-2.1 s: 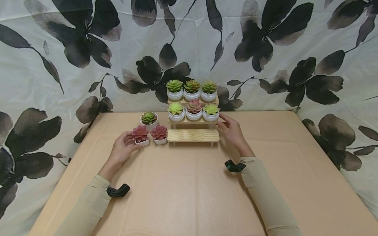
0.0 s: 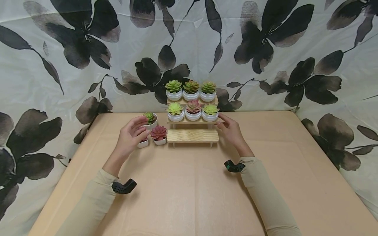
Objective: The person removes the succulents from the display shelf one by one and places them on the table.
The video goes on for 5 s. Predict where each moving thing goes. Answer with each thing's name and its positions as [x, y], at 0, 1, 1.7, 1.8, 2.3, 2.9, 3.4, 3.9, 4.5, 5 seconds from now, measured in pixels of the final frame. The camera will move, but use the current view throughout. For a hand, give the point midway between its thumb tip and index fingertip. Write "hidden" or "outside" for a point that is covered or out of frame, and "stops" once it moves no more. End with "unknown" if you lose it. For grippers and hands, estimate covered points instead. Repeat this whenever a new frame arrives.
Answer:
light green succulent in white pot: [175, 112] [175, 112] [175, 112] [175, 112] [176, 112] [176, 115] [174, 121] [175, 126] [177, 132] [180, 136]
left hand: [145, 124] [162, 116] [169, 111] [170, 111] [173, 110] [174, 115] [171, 120] [170, 127] [173, 133] [177, 137]

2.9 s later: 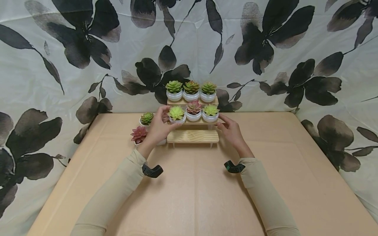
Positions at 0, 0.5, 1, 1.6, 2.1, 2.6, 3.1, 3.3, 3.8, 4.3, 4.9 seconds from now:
light green succulent in white pot: [177, 115] [174, 121] [175, 127] [177, 132] [180, 137] [185, 143] [188, 151] [190, 154] [195, 159] [194, 158] [200, 156]
left hand: [174, 115] [171, 121] [170, 128] [173, 134] [177, 137] [182, 142] [187, 151] [188, 154] [193, 159] [191, 159] [196, 157]

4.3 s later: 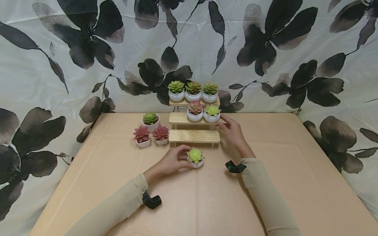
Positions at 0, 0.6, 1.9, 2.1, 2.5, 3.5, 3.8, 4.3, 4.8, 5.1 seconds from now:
light green succulent in white pot: [196, 158] [201, 156] [212, 155] stops
left hand: [192, 159] [198, 157] [208, 156] [207, 155] [202, 149] [193, 125] [191, 119] [192, 114] stops

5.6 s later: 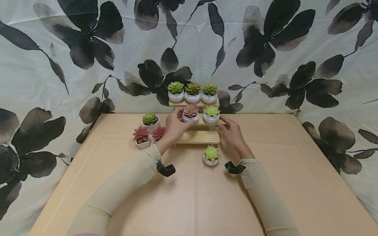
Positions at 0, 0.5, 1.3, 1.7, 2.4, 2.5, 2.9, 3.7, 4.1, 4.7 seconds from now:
pink succulent in round white pot: [191, 114] [191, 121] [187, 142] [188, 153] [191, 160] [191, 158] stops
left hand: [190, 114] [190, 122] [186, 143] [186, 154] [189, 160] [189, 159] [189, 159] [188, 157] [186, 154] [186, 143]

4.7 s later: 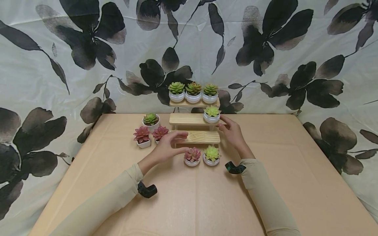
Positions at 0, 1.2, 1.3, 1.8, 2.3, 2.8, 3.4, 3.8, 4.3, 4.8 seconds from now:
light green succulent in white pot: [212, 114] [212, 114] [212, 114] [212, 114] [212, 114] [212, 114] [211, 115] [207, 119] [200, 123] [191, 129]
left hand: [187, 142] [197, 124] [199, 123] [203, 117] [210, 113] [212, 112] [211, 114] [207, 117] [200, 123] [192, 128]

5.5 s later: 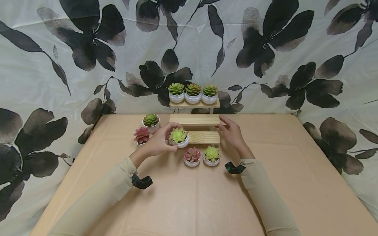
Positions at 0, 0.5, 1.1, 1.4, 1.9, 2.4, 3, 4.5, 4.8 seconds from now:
light green succulent in white pot: [180, 138] [174, 144] [174, 151] [173, 154] stops
left hand: [178, 137] [174, 145] [173, 151] [172, 155] [171, 158] [171, 156] [171, 155] [164, 130] [165, 126]

